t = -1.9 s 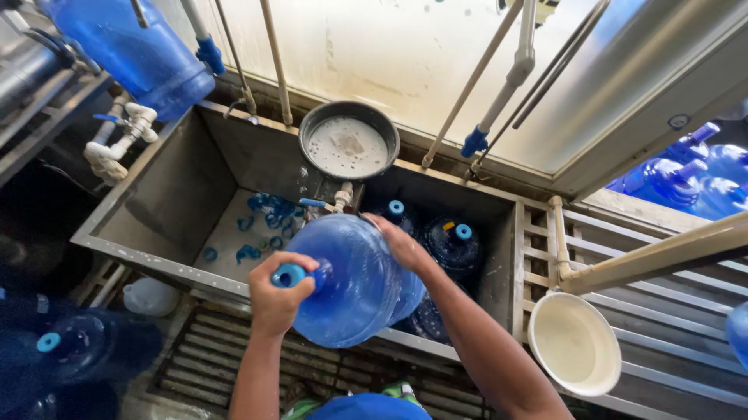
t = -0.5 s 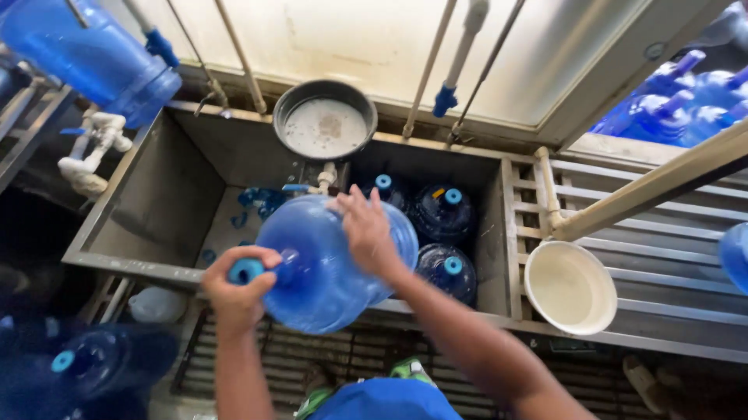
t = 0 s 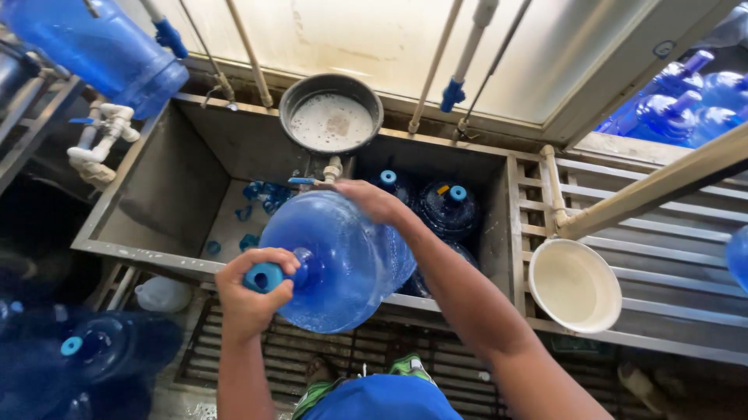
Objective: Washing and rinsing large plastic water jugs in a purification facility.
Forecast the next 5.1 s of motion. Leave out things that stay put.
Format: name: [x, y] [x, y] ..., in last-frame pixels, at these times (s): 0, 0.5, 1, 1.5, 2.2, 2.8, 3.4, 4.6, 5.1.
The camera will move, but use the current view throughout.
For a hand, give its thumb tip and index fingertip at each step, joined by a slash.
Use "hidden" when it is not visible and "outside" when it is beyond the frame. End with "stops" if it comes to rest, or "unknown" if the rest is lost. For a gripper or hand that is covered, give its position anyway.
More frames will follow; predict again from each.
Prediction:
blue water jug with light blue cap: [333, 260] [299, 268] [306, 266] [301, 255] [310, 256] [317, 266] [325, 249] stops
thin beige scrubbing pad: [358, 215] [365, 226] [347, 243] [299, 202] [318, 275] [339, 243] [351, 224] [332, 188] hidden
left hand: [299, 279]/[292, 266] [150, 293]/[163, 283] [159, 291]/[174, 298] [219, 261]/[191, 246] [221, 261]/[196, 252] [227, 252]/[212, 241] [258, 249]/[240, 240] [279, 257]/[258, 244] [247, 256]/[231, 250]
right hand: [342, 185]/[328, 193] [363, 238]/[367, 217] [334, 259]/[339, 229] [310, 218]/[290, 201] [307, 328]/[308, 306] [330, 269]/[329, 266] [342, 241]/[337, 229] [337, 199]/[316, 182] [302, 294]/[277, 270]

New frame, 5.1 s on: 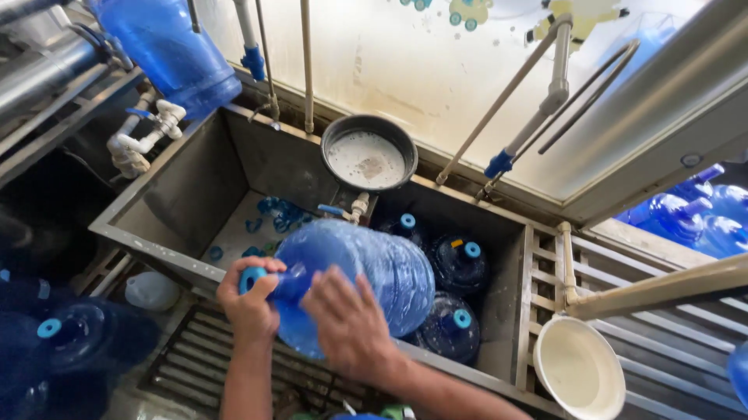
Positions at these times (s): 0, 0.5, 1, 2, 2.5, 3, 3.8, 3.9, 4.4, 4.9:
blue water jug with light blue cap: [351, 283] [338, 285] [328, 283] [327, 281] [322, 283] [319, 279] [319, 273] [318, 275] stops
thin beige scrubbing pad: hidden hidden hidden hidden [369, 278] [362, 293] [381, 277] [373, 288] [378, 258] [384, 244]
left hand: [278, 275]/[264, 267] [253, 281]/[240, 272] [217, 274]/[207, 269] [220, 280]/[211, 255] [203, 251]/[194, 252] [210, 242]/[194, 240] [209, 232]/[193, 239] [205, 236]/[197, 243] [213, 239]/[201, 238] [226, 265]/[206, 243]
right hand: [323, 327]/[305, 297] [390, 257]/[379, 241] [333, 251]/[333, 239] [374, 241]/[369, 230] [380, 268]/[394, 238] [374, 296]/[374, 266] [376, 280]/[385, 255] [361, 296]/[379, 266] [372, 263]/[378, 257] [381, 246]/[382, 234]

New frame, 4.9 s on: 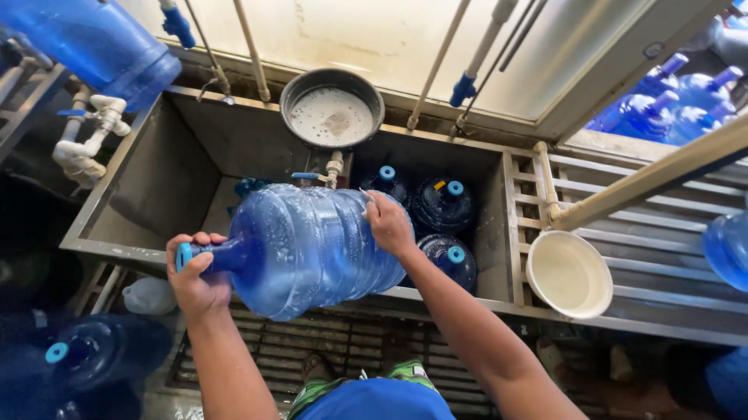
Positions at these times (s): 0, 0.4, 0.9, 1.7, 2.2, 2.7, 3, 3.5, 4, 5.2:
blue water jug with light blue cap: [313, 250] [311, 246] [314, 244] [302, 254] [311, 253] [275, 269] [270, 272] [362, 245] [432, 217] [443, 233]
thin beige scrubbing pad: [368, 202] [372, 263] [366, 260] [383, 214] [391, 191] hidden hidden hidden [488, 258] [434, 338]
left hand: [213, 257]/[186, 240] [196, 242]/[175, 231] [196, 233]/[175, 223] [177, 234]/[165, 238] [217, 253]/[204, 224] [175, 222]/[176, 229] [172, 221]/[173, 229] [315, 176]/[302, 161] [381, 171]/[374, 186] [423, 298]/[427, 298]
right hand: [365, 204]/[364, 192] [361, 272]/[378, 245] [356, 266]/[366, 244] [391, 261]/[397, 245] [391, 190]/[391, 193] [387, 210]/[384, 199] [376, 204]/[366, 205] [461, 222]/[458, 229] [493, 247]/[487, 248] [449, 325]/[446, 328]

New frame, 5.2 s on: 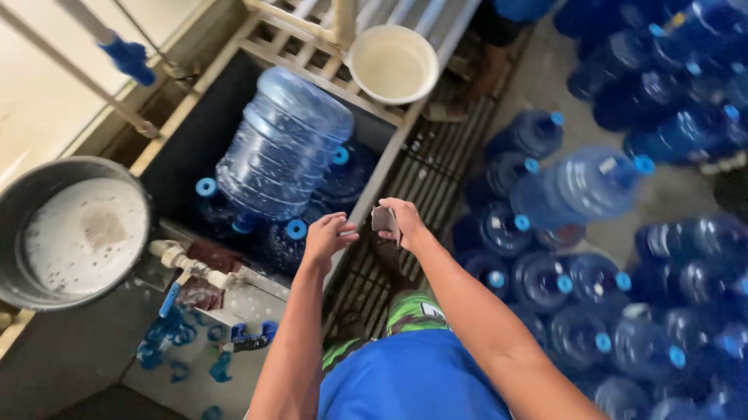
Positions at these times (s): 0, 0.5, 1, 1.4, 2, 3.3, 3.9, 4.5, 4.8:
uncapped blue water jug with orange sticker: hidden [540, 311] [540, 311] [540, 311] [544, 317] [433, 322] [227, 348] [207, 348] [214, 345]
thin beige scrubbing pad: [386, 223] [498, 284] [563, 361] [573, 383] [563, 402] [517, 314] [323, 204] [100, 280] [94, 278]
left hand: [344, 220]/[346, 214] [456, 249]/[454, 245] [550, 297]/[547, 295] [547, 320]/[544, 323] [549, 335]/[546, 324] [370, 353]/[342, 338] [163, 415]/outside [215, 411]/outside [219, 415]/outside
right hand: [379, 204]/[381, 207] [501, 275]/[502, 271] [575, 353]/[566, 355] [586, 374]/[577, 376] [569, 395]/[564, 392] [526, 298]/[519, 299] [322, 194]/[318, 192] [101, 287]/[108, 274] [120, 294]/[119, 291]

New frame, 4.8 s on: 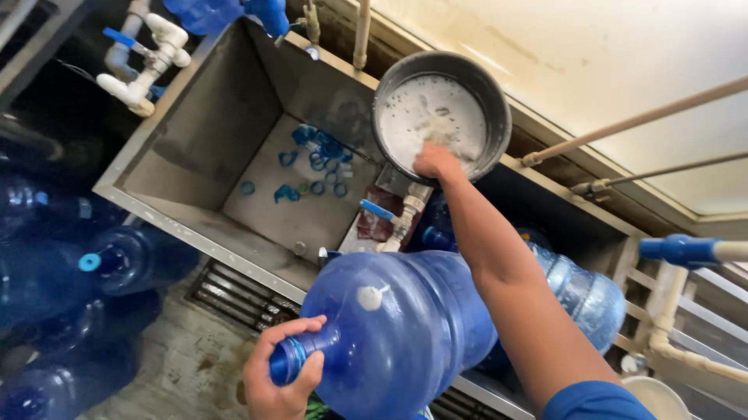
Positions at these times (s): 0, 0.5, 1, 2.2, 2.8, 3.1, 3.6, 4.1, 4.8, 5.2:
uncapped blue water jug with orange sticker: [395, 330] [416, 366] outside [450, 377] [447, 305] [456, 313] [456, 319] [463, 325] [470, 388] [433, 368]
thin beige scrubbing pad: [437, 140] [488, 290] [521, 357] hidden [439, 359] hidden hidden hidden hidden hidden
left hand: [321, 351]/[309, 327] [370, 356]/[357, 344] outside [458, 394]/[477, 382] [479, 233]/[473, 210] [490, 270]/[487, 240] [499, 253]/[500, 226] [493, 268]/[491, 238] [453, 332]/[453, 302] [348, 336]/[345, 284]
right hand: [420, 162]/[419, 157] [496, 300]/[487, 276] [483, 379]/[482, 338] [507, 357]/[527, 323] [432, 347]/[493, 382] [507, 308]/[540, 289] [440, 385]/[475, 406] [543, 329]/[560, 300] [452, 336]/[467, 284] [534, 363]/[550, 345]

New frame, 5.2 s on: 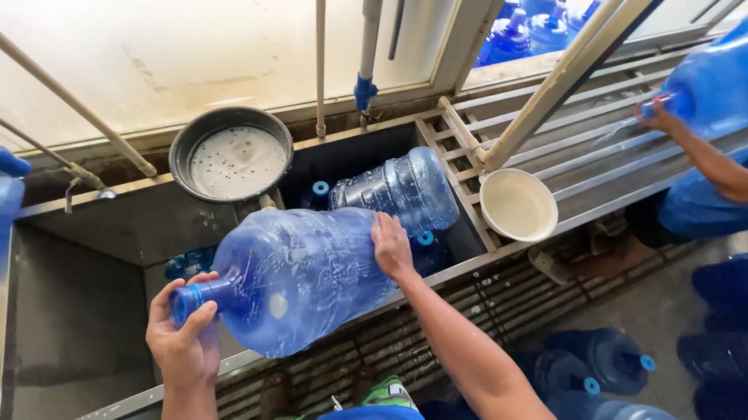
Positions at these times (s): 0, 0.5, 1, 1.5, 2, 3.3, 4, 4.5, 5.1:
uncapped blue water jug with orange sticker: [298, 276] [307, 279] [303, 280] [303, 281] [307, 278] [313, 283] [305, 266] [316, 271] [317, 253]
left hand: [211, 304]/[182, 282] [248, 293]/[222, 286] [221, 295]/[193, 292] [234, 319]/[206, 304] [225, 284]/[196, 280] [220, 316]/[198, 312] [192, 270]/[175, 266] [243, 311]/[219, 293] [227, 274]/[200, 258]
right hand: [375, 228]/[379, 213] [258, 287]/[241, 262] [365, 255]/[374, 230] [302, 218]/[287, 203] [297, 272]/[310, 232] [380, 254]/[391, 236] [362, 268]/[378, 239] [307, 214]/[287, 202] [266, 279]/[251, 241]

